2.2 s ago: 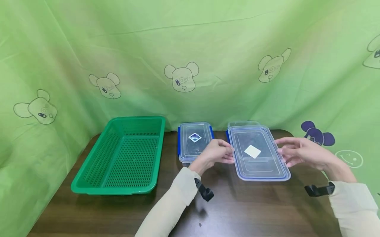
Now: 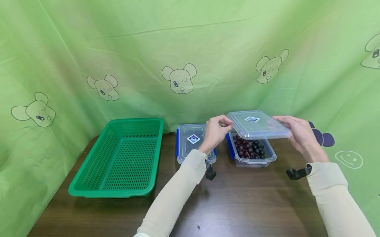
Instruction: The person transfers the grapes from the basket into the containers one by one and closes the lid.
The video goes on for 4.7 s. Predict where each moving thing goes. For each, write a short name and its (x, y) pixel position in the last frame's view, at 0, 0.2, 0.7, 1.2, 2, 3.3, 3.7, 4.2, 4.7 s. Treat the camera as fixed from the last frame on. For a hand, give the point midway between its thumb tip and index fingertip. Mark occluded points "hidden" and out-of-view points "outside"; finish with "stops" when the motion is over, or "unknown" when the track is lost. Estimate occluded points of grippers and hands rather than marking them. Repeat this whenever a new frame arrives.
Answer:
clear plastic lid with diamond label: (256, 123) (256, 129) (252, 137) (251, 139) stops
left hand: (243, 125) (243, 129) (245, 135) (246, 139) (244, 142) (240, 139) (242, 140) (244, 144) (244, 144)
right hand: (286, 118) (280, 124) (276, 133) (276, 135) stops

